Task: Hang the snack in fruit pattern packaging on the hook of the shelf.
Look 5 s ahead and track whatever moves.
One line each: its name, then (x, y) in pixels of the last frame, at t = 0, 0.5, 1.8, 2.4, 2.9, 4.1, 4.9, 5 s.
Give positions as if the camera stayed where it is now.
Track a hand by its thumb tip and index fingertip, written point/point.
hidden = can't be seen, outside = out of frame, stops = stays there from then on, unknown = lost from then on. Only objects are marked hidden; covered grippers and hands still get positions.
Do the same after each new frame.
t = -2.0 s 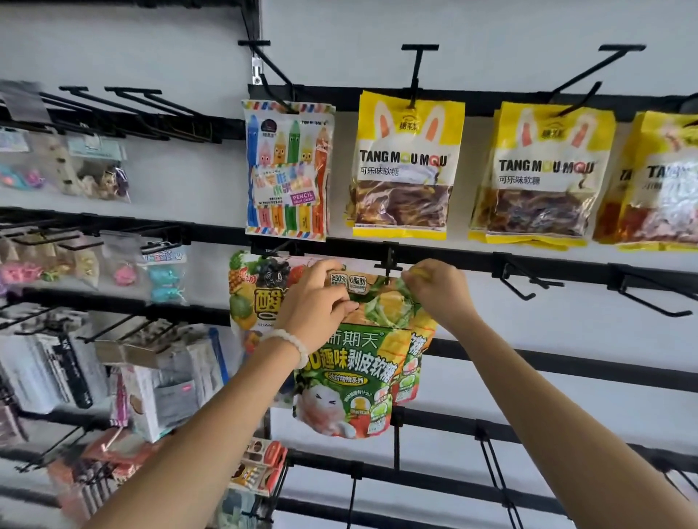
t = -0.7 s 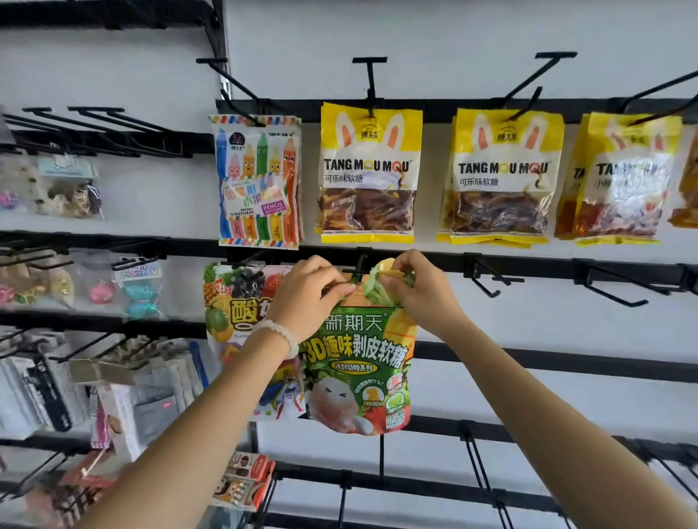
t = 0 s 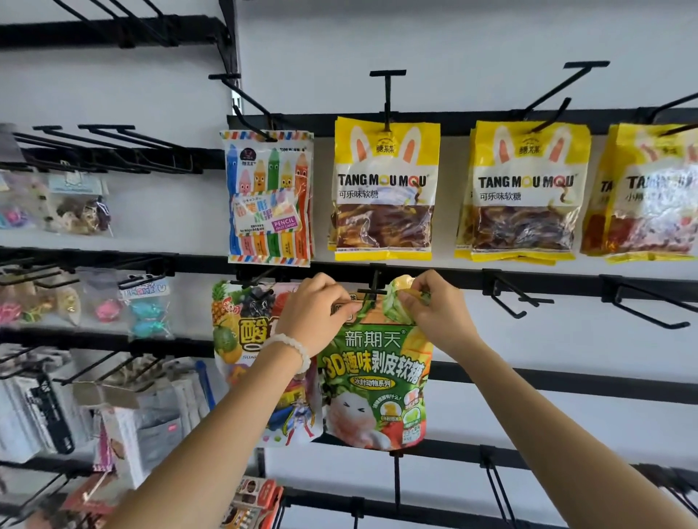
green fruit-pattern gummy pouches: (375, 371) (371, 366) (364, 358) stops
left hand: (357, 302)/(347, 300) (359, 296)/(348, 285) outside outside outside outside outside outside
right hand: (400, 289)/(410, 294) (407, 290)/(414, 275) outside outside outside outside outside outside

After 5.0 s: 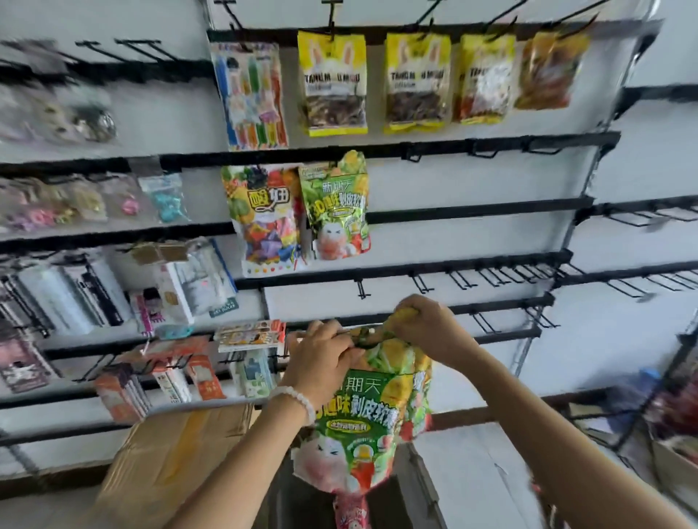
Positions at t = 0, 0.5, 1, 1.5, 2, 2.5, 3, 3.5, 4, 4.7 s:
green fruit-pattern gummy pouches: (360, 409) (458, 319) (424, 265) (404, 217) (394, 220) (402, 219) (417, 217) (411, 219) (401, 223) (404, 223)
left hand: (362, 346)/(352, 349) (448, 269)/(438, 275) (424, 210)/(414, 212) (404, 175)/(396, 180) (396, 179)/(388, 183) (411, 174)/(400, 181) (409, 174)/(398, 178) (408, 158)/(399, 163) (397, 165)/(389, 163) (394, 206)/(384, 213)
right hand: (393, 322)/(395, 315) (482, 241)/(485, 243) (460, 180)/(463, 182) (431, 152)/(434, 152) (420, 157)/(420, 157) (423, 173)/(422, 166) (434, 154)/(436, 154) (433, 147)/(437, 144) (424, 152)/(426, 150) (422, 200)/(421, 205)

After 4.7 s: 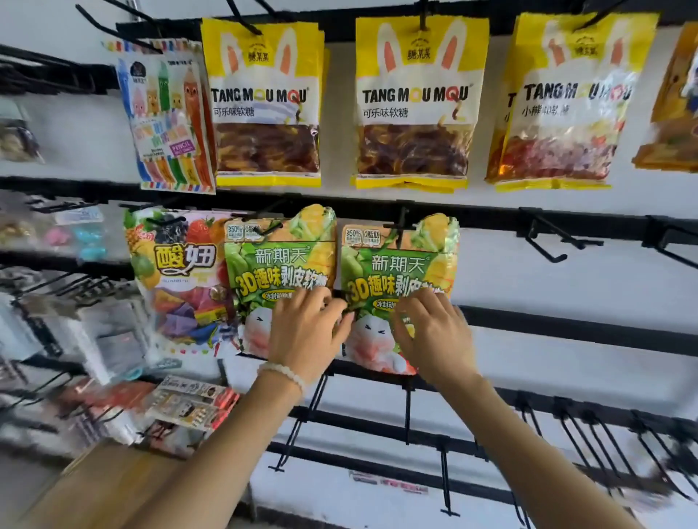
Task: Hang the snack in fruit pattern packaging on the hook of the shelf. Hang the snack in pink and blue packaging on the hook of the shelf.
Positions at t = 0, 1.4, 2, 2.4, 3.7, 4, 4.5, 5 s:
left hand: (346, 311)/(336, 314) outside outside outside outside outside outside outside
right hand: (398, 311)/(402, 314) outside outside outside outside outside outside outside

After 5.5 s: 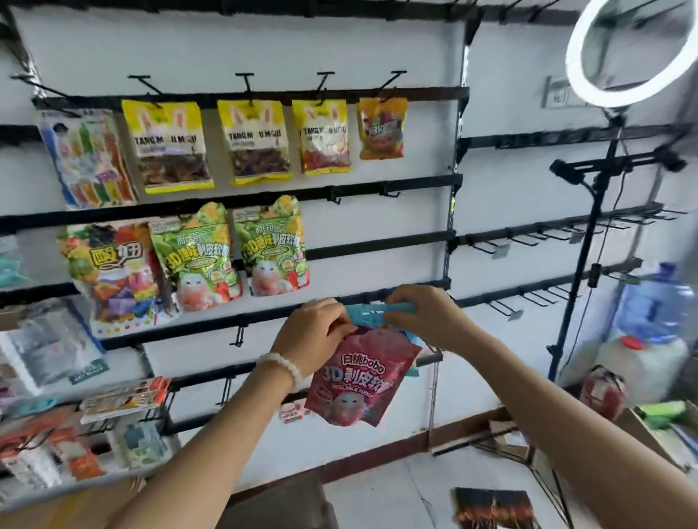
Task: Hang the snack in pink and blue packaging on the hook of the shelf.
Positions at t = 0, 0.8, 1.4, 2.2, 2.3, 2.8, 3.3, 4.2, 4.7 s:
pink gummy pouches: (360, 376) (344, 234) (340, 222) (341, 219) (340, 219) (341, 218) (331, 218) stops
blue candy bag: (384, 321) (405, 244) (386, 233) (380, 237) (379, 236) (375, 233) (356, 218) stops
left hand: (353, 323)/(347, 324) (330, 214)/(326, 218) (323, 198)/(321, 203) (321, 192)/(323, 199) (322, 193)/(323, 199) (326, 192)/(324, 199) stops
right hand: (386, 315)/(385, 310) (407, 227)/(407, 231) (385, 217)/(386, 221) (379, 223)/(379, 225) (378, 222)/(379, 224) (373, 218)/(374, 221) (356, 200)/(356, 203) (350, 201)/(347, 200) (351, 199)/(347, 198)

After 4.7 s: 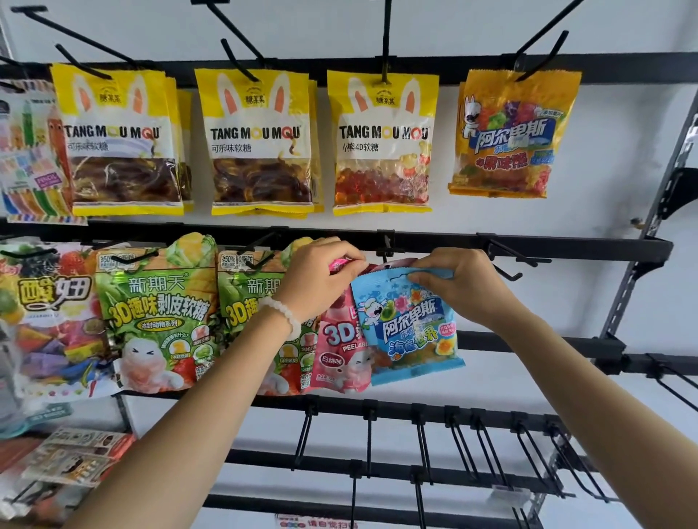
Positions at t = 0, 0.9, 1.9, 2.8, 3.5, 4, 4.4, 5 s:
pink gummy pouches: (339, 336) (347, 339) (366, 318) (375, 303) stops
blue candy bag: (406, 324) (412, 329) (427, 323) (473, 360) (524, 334) (506, 320) (492, 304) (501, 302)
left hand: (363, 258)/(363, 259) (367, 255)/(366, 263) (365, 259)/(364, 264) (400, 300)/(388, 299) (477, 277)/(463, 282) (465, 267)/(448, 269) (456, 260)/(444, 263) (433, 338)/(421, 315)
right hand: (410, 271)/(405, 266) (414, 270)/(407, 262) (436, 276)/(431, 272) (485, 317)/(481, 317) (542, 279)/(547, 286) (520, 267)/(526, 273) (511, 260)/(507, 261) (501, 364)/(501, 352)

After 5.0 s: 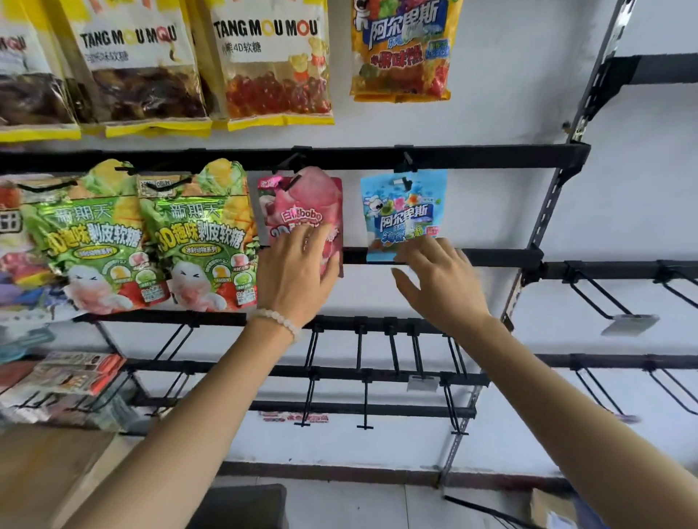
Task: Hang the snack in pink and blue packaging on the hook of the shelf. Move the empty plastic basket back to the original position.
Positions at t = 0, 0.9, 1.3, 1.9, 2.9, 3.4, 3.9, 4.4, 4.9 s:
gray translucent plastic basket: (240, 509) (240, 509) (240, 509) outside outside outside hidden hidden hidden
left hand: (333, 250)/(325, 229) (6, 519)/(11, 515) outside outside outside/(98, 510) outside outside unknown
right hand: (400, 271)/(403, 261) (92, 498)/(112, 482) outside outside outside outside unknown

